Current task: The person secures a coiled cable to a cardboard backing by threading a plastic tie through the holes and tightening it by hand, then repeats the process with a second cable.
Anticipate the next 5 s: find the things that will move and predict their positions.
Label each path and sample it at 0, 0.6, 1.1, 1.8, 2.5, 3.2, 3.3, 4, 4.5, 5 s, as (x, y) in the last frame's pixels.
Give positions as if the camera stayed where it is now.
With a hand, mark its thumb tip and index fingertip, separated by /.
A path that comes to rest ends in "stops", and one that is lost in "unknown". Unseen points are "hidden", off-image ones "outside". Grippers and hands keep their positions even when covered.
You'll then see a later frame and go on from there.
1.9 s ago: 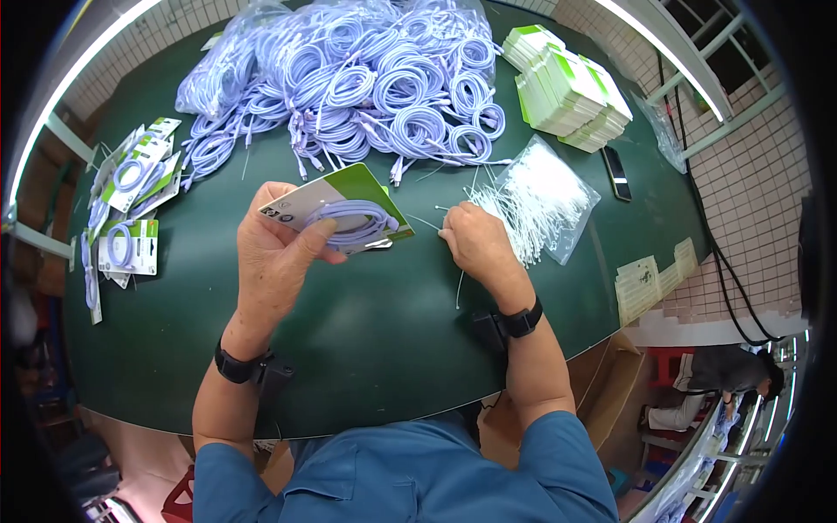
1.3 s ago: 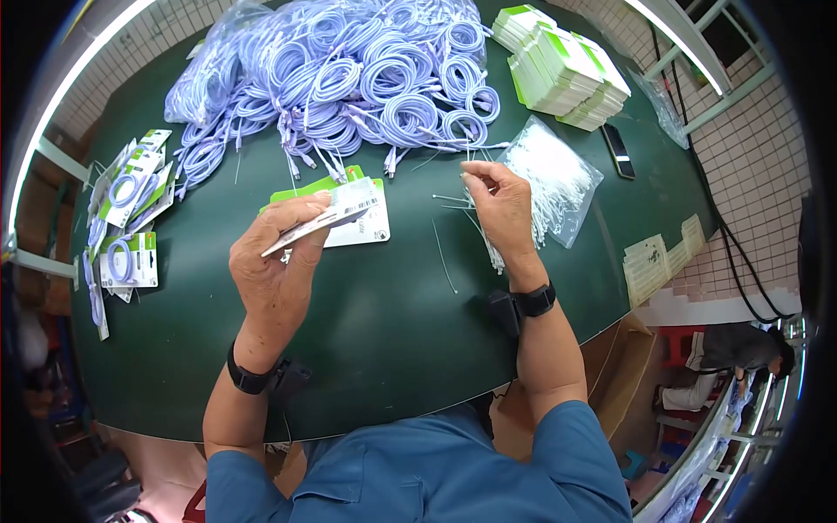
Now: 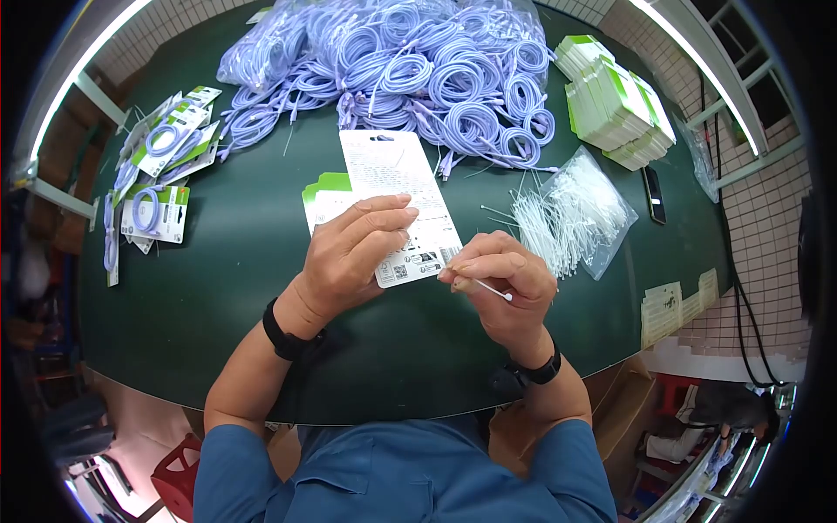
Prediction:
green and white backing card: (399, 207) (401, 211) (404, 221) (403, 211) (399, 215) (406, 216) (407, 218) (461, 308) (421, 277) (418, 284)
coiled lavender cable: hidden hidden hidden hidden hidden hidden hidden (460, 324) (425, 278) (416, 280)
white zip tie: (481, 284) (473, 283) (475, 293) (464, 303) (466, 290) (468, 288) (462, 285) (484, 251) (452, 252) (422, 254)
left hand: (412, 249)/(396, 239) (418, 254)/(402, 243) (426, 263)/(409, 249) (434, 268)/(406, 264) (436, 269)/(408, 269) (429, 271)/(408, 274) (427, 274)/(411, 275) (451, 298)/(439, 293) (411, 232)/(409, 229) (415, 230)/(414, 221)
right hand: (449, 278)/(458, 271) (446, 273)/(453, 265) (449, 277)/(457, 269) (440, 280)/(444, 279) (441, 271)/(450, 266) (441, 266)/(445, 263) (443, 263)/(446, 262) (467, 286)/(462, 284) (475, 257)/(485, 243) (436, 268)/(428, 266)

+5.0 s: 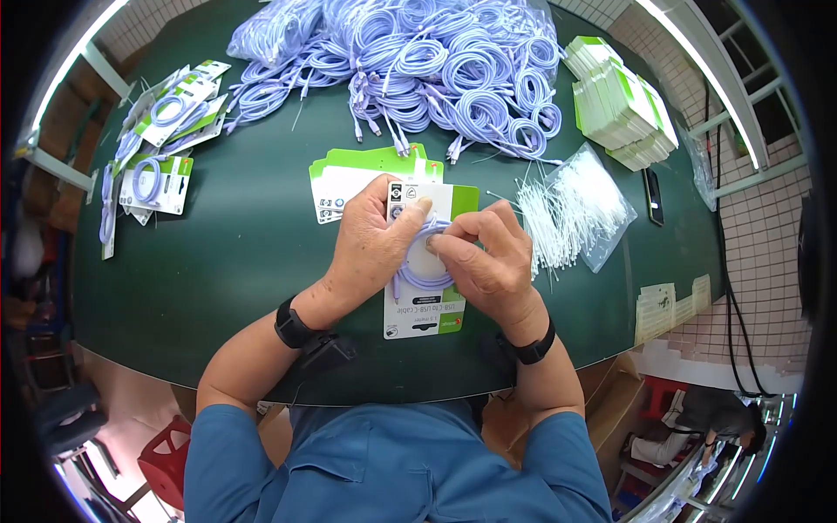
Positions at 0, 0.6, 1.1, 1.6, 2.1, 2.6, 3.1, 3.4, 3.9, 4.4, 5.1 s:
green and white backing card: (426, 260) (435, 240) (434, 238) (438, 227) (442, 234) (447, 248) (446, 249) (447, 248) (446, 247) (447, 249) (445, 254)
coiled lavender cable: (425, 256) (438, 229) (436, 233) (443, 227) (445, 232) (444, 246) (446, 249) (447, 249) (446, 247) (447, 249) (447, 257)
white zip tie: (433, 230) (447, 226) (441, 231) (442, 236) (438, 237) (463, 231) (461, 228) (466, 223) (464, 237) stops
left hand: (427, 206)/(425, 198) (428, 206)/(435, 192) (422, 203)/(432, 187) (425, 207)/(432, 184) (427, 215)/(435, 185) (437, 225)/(446, 198) (440, 229)/(446, 204) (440, 231)/(446, 205) (441, 229)/(444, 206) (442, 232)/(445, 207) (441, 241)/(446, 212)
right hand: (445, 245)/(439, 241) (451, 244)/(459, 241) (436, 266)/(446, 265) (431, 284)/(445, 284) (432, 285)/(437, 278) (468, 243)/(484, 239) (471, 226)/(475, 216) (471, 250)/(469, 233) (468, 236)/(479, 233) (470, 229)/(477, 226) (471, 231)/(473, 222)

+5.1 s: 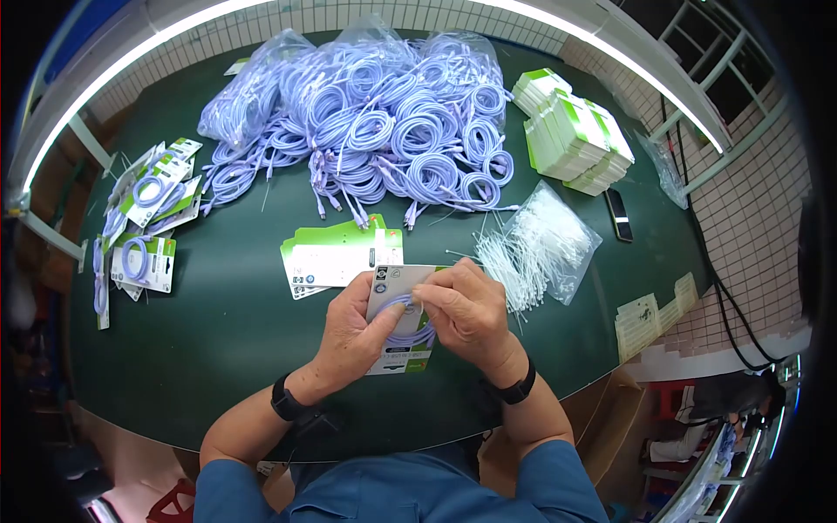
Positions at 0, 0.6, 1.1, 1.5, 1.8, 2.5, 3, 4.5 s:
green and white backing card: (404, 319) (406, 327) (396, 330) (388, 331) (387, 332) (384, 332) (385, 298) (426, 272)
coiled lavender cable: (407, 322) (406, 332) (395, 335) (388, 337) (384, 339) (387, 334) (385, 293) (427, 268)
white zip tie: (413, 301) (429, 320) (436, 332) (432, 331) (426, 297) hidden hidden hidden
left hand: (399, 308)/(401, 281) (410, 322)/(413, 296) unknown
right hand: (424, 296)/(421, 290) (446, 266)/(439, 265) (441, 299)/(431, 302) (436, 298)/(429, 304) (425, 283)/(433, 285) (427, 269)/(431, 267) (402, 289)/(388, 281) (439, 269)/(420, 275)

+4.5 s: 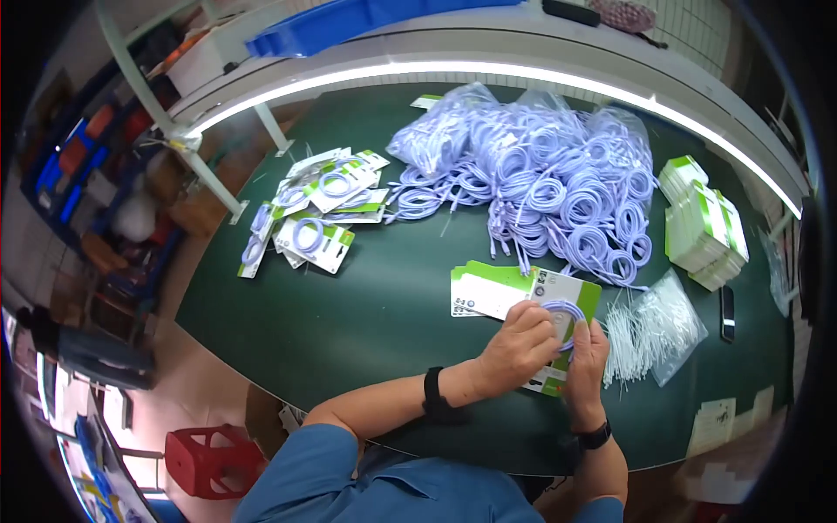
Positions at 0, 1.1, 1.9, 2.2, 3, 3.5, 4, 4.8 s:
green and white backing card: (560, 327) (320, 210) stops
coiled lavender cable: (561, 324) (315, 205) stops
coiled lavender cable: hidden hidden hidden (573, 227) (547, 232) (570, 261) (573, 324) (593, 300)
left hand: (550, 354)/(555, 343) (378, 256)/(379, 245) (576, 262)/(596, 254) (568, 257)/(576, 238) (550, 254)/(543, 243) (563, 275)/(567, 273) (556, 355)/(563, 345) (551, 355)/(557, 333)
right hand: (580, 321)/(564, 322) (536, 335)/(526, 336) (529, 345)/(530, 342) (525, 350)/(528, 346) (524, 350)/(527, 348) (570, 326)/(563, 322) (580, 329)/(570, 333) (616, 308)/(600, 295)

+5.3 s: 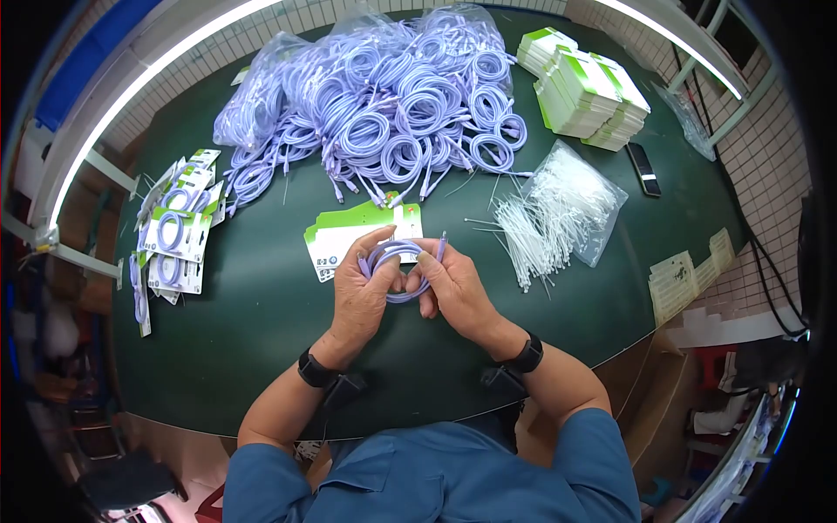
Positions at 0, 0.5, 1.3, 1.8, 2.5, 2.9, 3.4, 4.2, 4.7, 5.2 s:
coiled lavender cable: (398, 271) (391, 278) (393, 278) (389, 286) (393, 296) (388, 298) (382, 296) (397, 257) (396, 278) (396, 285)
left hand: (393, 258)/(390, 228) (387, 271)/(381, 235) (388, 276)/(395, 247) (378, 267)/(391, 248) (380, 261)/(399, 267) (387, 273)/(394, 269) (388, 279)/(384, 271) (368, 248)/(380, 229) (382, 259)/(393, 248) (398, 273)/(404, 260)
right hand: (421, 254)/(403, 254) (405, 272)/(393, 250) (405, 270)/(393, 258) (401, 276)/(408, 302) (401, 285)/(412, 313) (400, 283)/(398, 312) (397, 290)/(396, 306) (421, 244)/(406, 244) (412, 267)/(404, 283) (409, 275)/(414, 296)

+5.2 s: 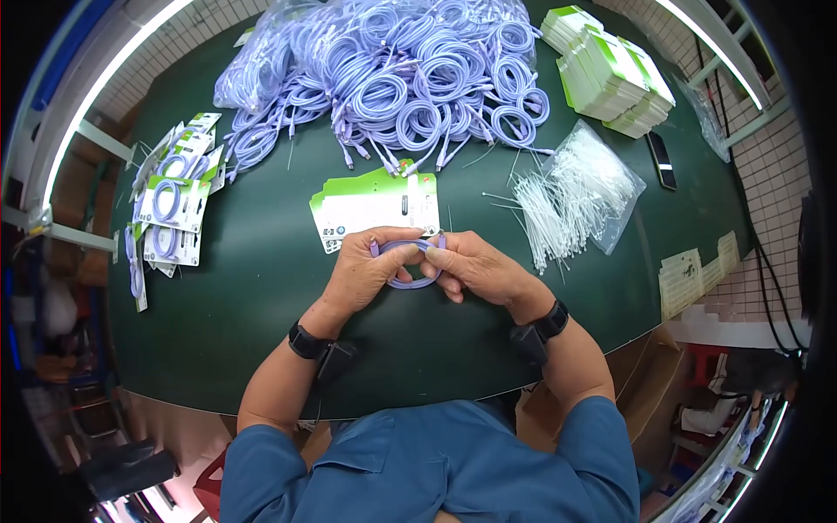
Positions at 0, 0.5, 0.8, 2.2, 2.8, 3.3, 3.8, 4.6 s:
coiled lavender cable: (409, 261) (412, 276) (409, 270) (419, 225) (440, 257) (438, 235) (461, 198) (468, 194)
green and white backing card: (377, 207) (377, 207) (377, 207) (377, 207) (377, 207) (377, 207) (392, 206) (387, 192)
left hand: (413, 248)/(419, 234) (413, 255)/(420, 253) (405, 249)/(417, 241) (430, 267)/(433, 255) (430, 295)/(449, 285) (419, 277)/(429, 258) (395, 240)/(391, 174) (373, 215)/(384, 190)
right hand: (425, 251)/(429, 274) (422, 268)/(432, 284) (422, 264)/(426, 284) (455, 240)/(454, 194) (455, 298)/(453, 273) (451, 278)/(453, 262) (465, 236)/(471, 226) (469, 230)/(473, 221)

